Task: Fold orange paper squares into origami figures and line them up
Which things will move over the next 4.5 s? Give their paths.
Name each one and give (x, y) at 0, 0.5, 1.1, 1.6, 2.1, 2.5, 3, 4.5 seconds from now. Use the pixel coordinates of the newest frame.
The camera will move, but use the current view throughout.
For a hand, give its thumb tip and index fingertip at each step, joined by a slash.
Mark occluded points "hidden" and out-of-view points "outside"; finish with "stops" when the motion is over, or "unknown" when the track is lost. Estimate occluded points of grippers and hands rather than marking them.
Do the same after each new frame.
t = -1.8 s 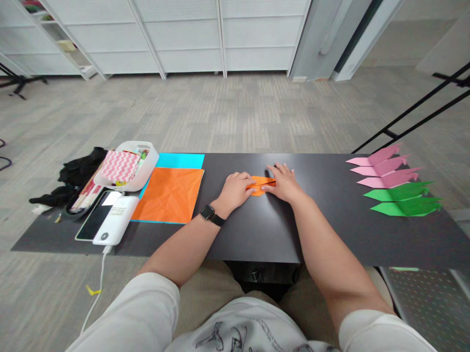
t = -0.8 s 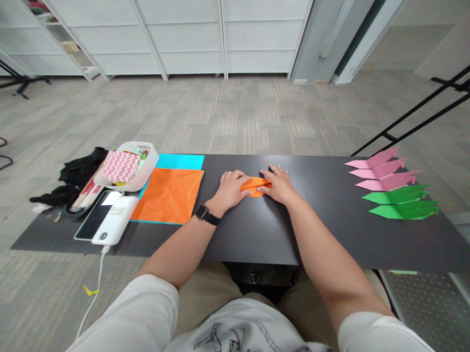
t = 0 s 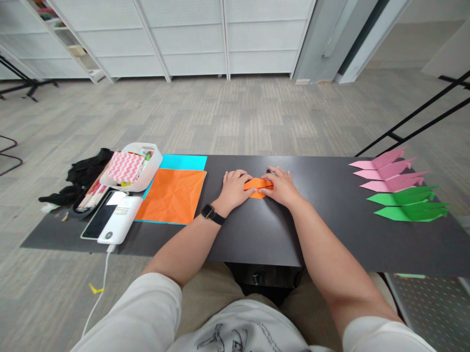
folded orange origami paper: (258, 187) (258, 186) (256, 182) (256, 168) (264, 181) (265, 194) (257, 184) (257, 188)
left hand: (255, 189)/(254, 182) (256, 189)/(254, 182) (253, 190)/(256, 176) (255, 178)/(248, 162) (252, 182)/(257, 167) (251, 196)/(268, 192) (253, 190)/(255, 183) (252, 190)/(255, 189)
right hand: (260, 191)/(260, 180) (263, 185)/(264, 185) (264, 180)/(260, 173) (258, 176)/(259, 174) (267, 173)/(265, 169) (264, 183)/(257, 179) (259, 188)/(255, 182) (262, 188)/(262, 191)

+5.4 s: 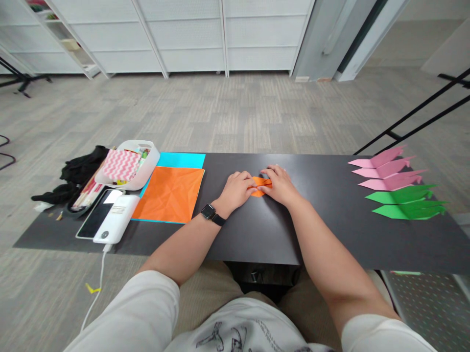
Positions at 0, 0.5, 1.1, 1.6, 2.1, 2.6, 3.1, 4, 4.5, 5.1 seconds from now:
folded orange origami paper: (258, 186) (260, 186) (260, 186) (257, 186) (256, 186) (260, 188) (260, 188) (254, 176) (256, 181) (256, 182)
left hand: (255, 189)/(254, 189) (256, 189)/(255, 189) (255, 189)/(255, 188) (250, 191)/(252, 181) (248, 185)/(246, 175) (255, 189)/(256, 189) (255, 189)/(256, 187) (250, 180)/(249, 181) (246, 185)/(251, 185) (248, 186)/(253, 186)
right hand: (260, 188)/(260, 174) (260, 189)/(263, 171) (262, 182)/(260, 176) (261, 189)/(256, 180) (261, 188)/(256, 179) (264, 181)/(261, 176) (265, 183)/(265, 183) (263, 178)/(261, 177) (264, 174)/(261, 177) (260, 184)/(258, 186)

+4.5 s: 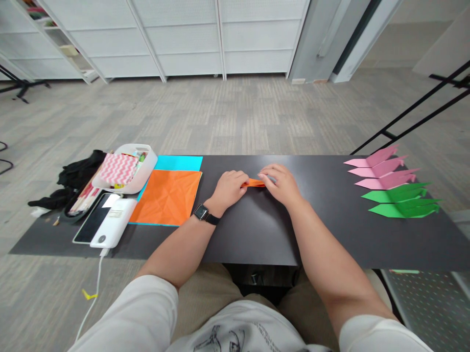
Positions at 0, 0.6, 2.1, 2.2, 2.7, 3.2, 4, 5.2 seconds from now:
folded orange origami paper: (253, 183) (253, 183) (255, 187) (255, 187) (255, 188) (255, 188) (257, 186) (262, 190)
left hand: (244, 186)/(248, 187) (246, 187)/(250, 187) (252, 194)/(252, 197) (252, 193)/(253, 196) (253, 193)/(251, 196) (253, 193)/(252, 196) (252, 195)/(255, 195) (255, 209)/(259, 201)
right hand: (261, 175)/(257, 178) (257, 186)/(255, 188) (260, 193)/(260, 196) (260, 192)/(260, 196) (260, 192)/(261, 195) (260, 192)/(260, 195) (259, 192)/(256, 182) (280, 186)/(284, 176)

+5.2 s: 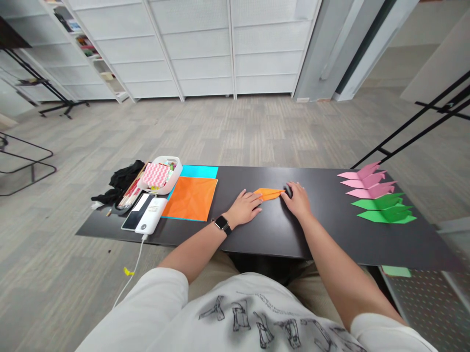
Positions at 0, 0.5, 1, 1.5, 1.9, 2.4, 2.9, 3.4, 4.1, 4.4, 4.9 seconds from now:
folded orange origami paper: (267, 195) (272, 199) (270, 201) (265, 202) (258, 204) (254, 209) (261, 204) stops
left hand: (261, 210)/(264, 203) (265, 218)/(269, 208) (257, 217)/(262, 211) (259, 225)/(262, 216) (251, 216)/(255, 210) (250, 218)/(255, 203) (258, 210)/(259, 205) (258, 211)/(259, 210) stops
right hand: (282, 193)/(285, 184) (272, 214)/(269, 206) (273, 216)/(267, 203) (264, 214)/(264, 203) (259, 206)/(258, 201) (256, 219)/(250, 206) (266, 210)/(263, 209) stops

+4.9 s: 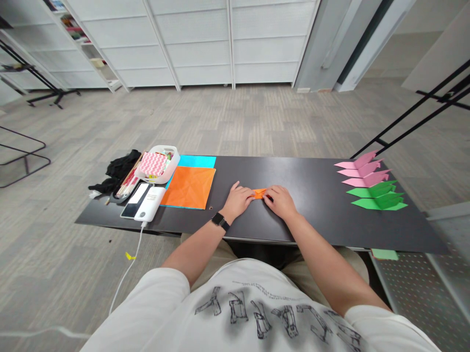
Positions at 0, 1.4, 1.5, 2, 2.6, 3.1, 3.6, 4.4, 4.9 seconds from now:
left hand: (253, 197)/(255, 198) (257, 203)/(261, 198) (257, 203)/(261, 198) (257, 202)/(261, 197) (247, 207)/(252, 204) (258, 199)/(260, 193) (258, 200)/(260, 200) (258, 194)/(261, 195) (264, 196)/(262, 197)
right hand: (264, 196)/(263, 198) (274, 194)/(271, 193) (278, 192)/(275, 192) (266, 199)/(261, 197) (266, 198)/(261, 196) (265, 200)/(260, 197) (264, 200)/(261, 199) (267, 198)/(263, 194) (267, 197)/(267, 198)

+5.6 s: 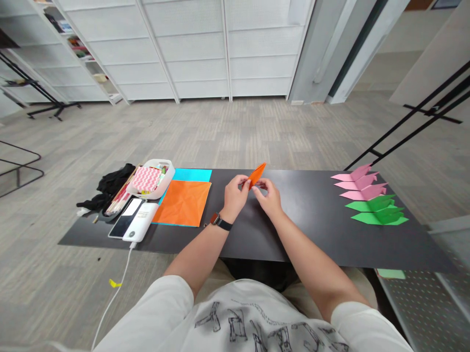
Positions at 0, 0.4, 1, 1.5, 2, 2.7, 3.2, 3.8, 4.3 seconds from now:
folded orange origami paper: (255, 177) (250, 174) (249, 176) (252, 176) (252, 183) (254, 185) (254, 181) (259, 192) (251, 209)
left hand: (249, 181)/(250, 181) (250, 179)/(250, 178) (251, 180)/(253, 176) (254, 181)/(255, 180) (254, 180)/(252, 185) (253, 182)/(251, 177) (254, 181)/(252, 178) (252, 191)/(260, 192) (246, 211)/(252, 212)
right hand: (254, 188)/(255, 183) (256, 181)/(254, 180) (256, 182)/(253, 179) (258, 181)/(256, 179) (256, 180)/(255, 181) (256, 181)/(256, 179) (257, 180)/(256, 181) (266, 181)/(261, 180) (255, 202)/(251, 198)

